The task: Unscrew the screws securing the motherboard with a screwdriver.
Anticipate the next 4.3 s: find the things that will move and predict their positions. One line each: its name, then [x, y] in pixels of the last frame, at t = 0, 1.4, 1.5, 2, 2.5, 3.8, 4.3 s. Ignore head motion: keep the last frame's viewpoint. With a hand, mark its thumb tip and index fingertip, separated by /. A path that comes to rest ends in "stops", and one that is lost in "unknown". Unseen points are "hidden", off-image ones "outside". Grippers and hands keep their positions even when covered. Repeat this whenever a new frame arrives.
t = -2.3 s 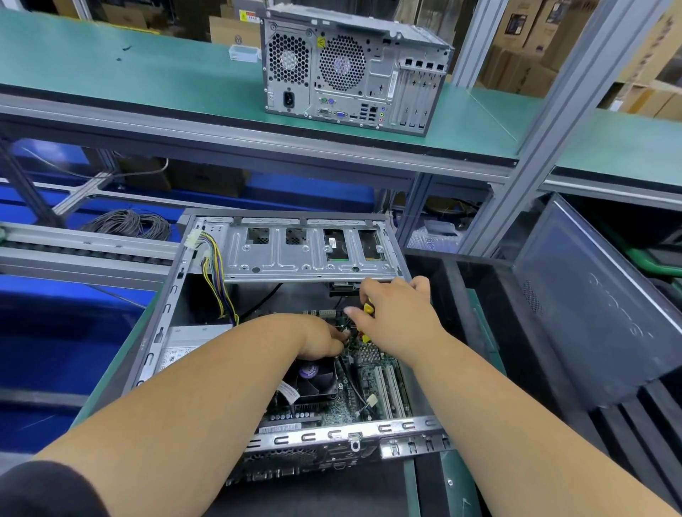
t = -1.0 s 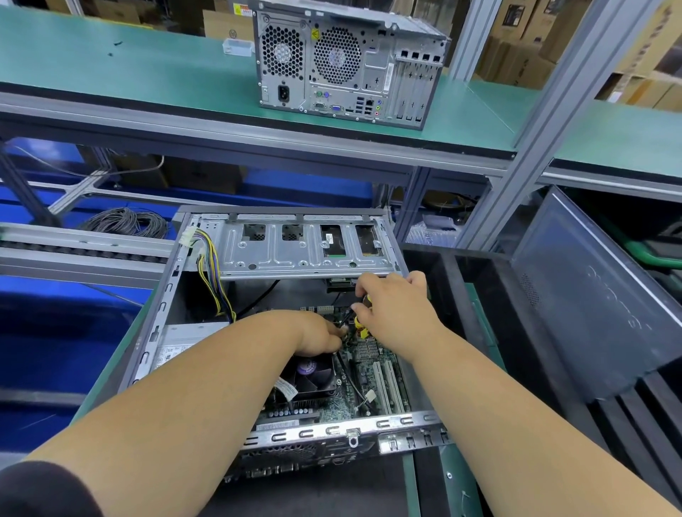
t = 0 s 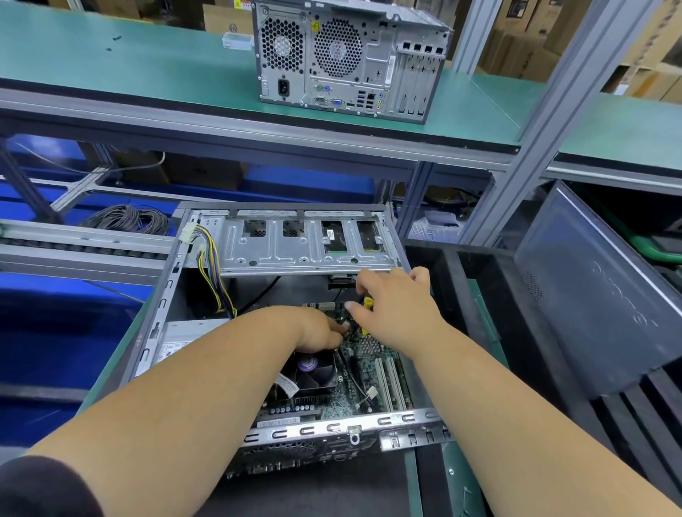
yellow and black screwdriver: [365, 306] [364, 308] [361, 316] [364, 308] [391, 291] [513, 273] [403, 296]
left hand: [338, 338]/[346, 325] [337, 338]/[347, 326] [337, 337]/[347, 325] [337, 338]/[347, 325] [363, 337]/[363, 317] [432, 289]/[440, 302] [363, 343]/[384, 328]
right hand: [351, 297]/[364, 294] [360, 302]/[366, 295] [355, 294]/[367, 292] [364, 291]/[367, 291] [404, 268]/[402, 268] [517, 259]/[515, 268] [394, 283]/[399, 288]

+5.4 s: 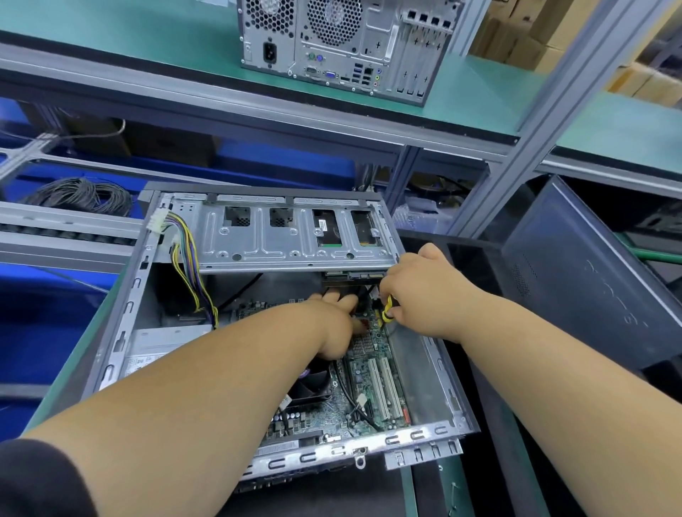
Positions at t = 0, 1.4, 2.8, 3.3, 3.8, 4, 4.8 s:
yellow and black screwdriver: [387, 310] [390, 311] [387, 310] [390, 304] [392, 297] [389, 293] [390, 300]
left hand: [331, 337]/[369, 325] [331, 337]/[369, 325] [360, 329]/[363, 336] [385, 319]/[382, 316] [388, 318]/[385, 313] [388, 319]/[388, 312] [387, 316]/[389, 305]
right hand: [384, 303]/[383, 298] [397, 306]/[383, 302] [381, 301]/[386, 286] [381, 301]/[376, 295] [379, 293]/[377, 278] [387, 291]/[374, 278] [399, 297]/[372, 285]

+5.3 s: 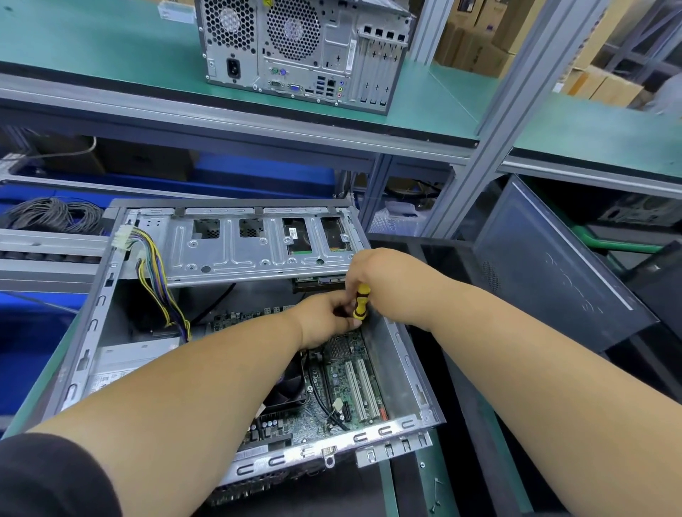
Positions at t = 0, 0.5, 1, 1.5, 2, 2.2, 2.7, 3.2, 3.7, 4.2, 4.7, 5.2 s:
yellow and black screwdriver: [361, 303] [361, 303] [361, 304] [360, 306] [359, 304] [359, 304] [360, 304] [357, 304] [360, 304] [364, 300] [412, 288] [555, 284]
left hand: [357, 323]/[360, 315] [358, 325]/[360, 315] [356, 325]/[359, 317] [355, 325]/[360, 317] [354, 325]/[360, 316] [356, 327]/[358, 320] [357, 326]/[354, 318] [355, 327]/[353, 317] [357, 326]/[357, 319] [347, 341]/[349, 324] [367, 325]/[358, 336] [472, 328]/[470, 339]
right hand: [362, 297]/[346, 286] [367, 298]/[342, 287] [356, 303]/[348, 289] [375, 298]/[343, 295] [365, 299]/[344, 291] [347, 299]/[351, 285] [345, 302]/[351, 288] [344, 304]/[345, 288] [349, 306]/[346, 289] [355, 287]/[353, 277] [411, 276]/[416, 273] [573, 300]/[594, 284]

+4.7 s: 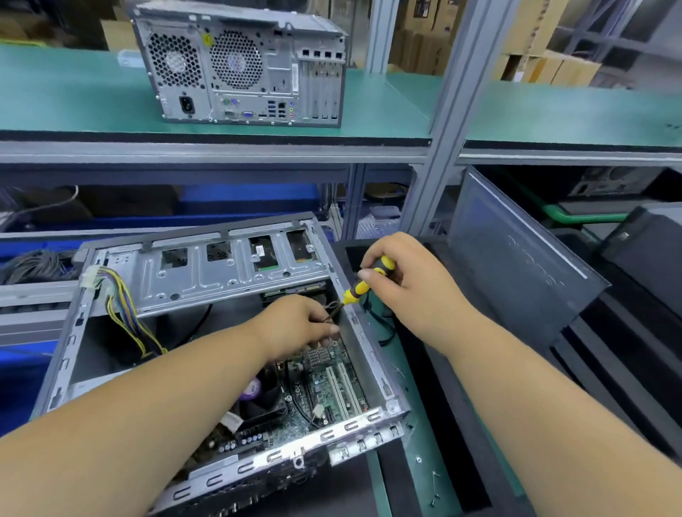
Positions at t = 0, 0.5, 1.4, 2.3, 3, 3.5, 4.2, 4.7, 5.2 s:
yellow and black screwdriver: [362, 286] [481, 263] [465, 286] [333, 318] [329, 379] [317, 382] [326, 371] [323, 383] [329, 389]
black cable with orange connector: [297, 406] [297, 406] [297, 406] [297, 406] [297, 406] [297, 406] [295, 407] [302, 397] [303, 424]
left hand: [337, 328]/[329, 340] [422, 316]/[422, 326] [506, 329]/[482, 342] [314, 346]/[314, 359] [297, 409]/[332, 411] [292, 427]/[316, 430] [315, 396]/[312, 396] [320, 383]/[307, 385] [315, 425]/[323, 419]
right hand: [361, 274]/[364, 271] [499, 275]/[515, 258] [468, 296]/[477, 277] [323, 325]/[328, 311] [326, 381]/[320, 367] [315, 383]/[315, 370] [322, 369]/[321, 359] [323, 382]/[323, 371] [328, 385]/[327, 374]

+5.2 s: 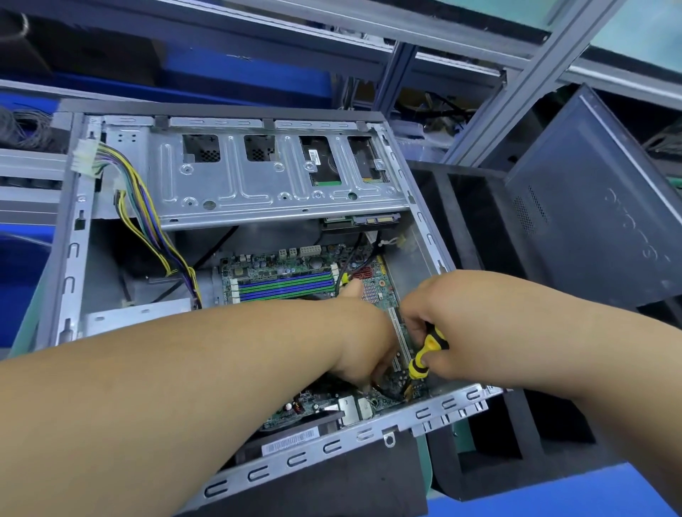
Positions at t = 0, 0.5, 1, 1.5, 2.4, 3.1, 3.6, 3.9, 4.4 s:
yellow and black screwdriver: [423, 358] [430, 317] [430, 319] [424, 332] [412, 323] [396, 379] stops
black cable with orange connector: [386, 392] [388, 335] [376, 304] [368, 304] [369, 300] [288, 242] [290, 257] stops
left hand: [375, 378]/[378, 369] [371, 308]/[365, 312] [351, 285]/[373, 299] [331, 283]/[345, 296] [332, 279]/[354, 297] [367, 315]/[384, 316] [349, 357]/[374, 384] [346, 360]/[366, 385] [346, 363]/[363, 388]
right hand: [419, 352]/[422, 340] [430, 310]/[440, 299] [427, 309]/[429, 302] [420, 313]/[422, 311] [407, 288]/[417, 294] [396, 355]/[417, 356] [394, 361]/[412, 359] stops

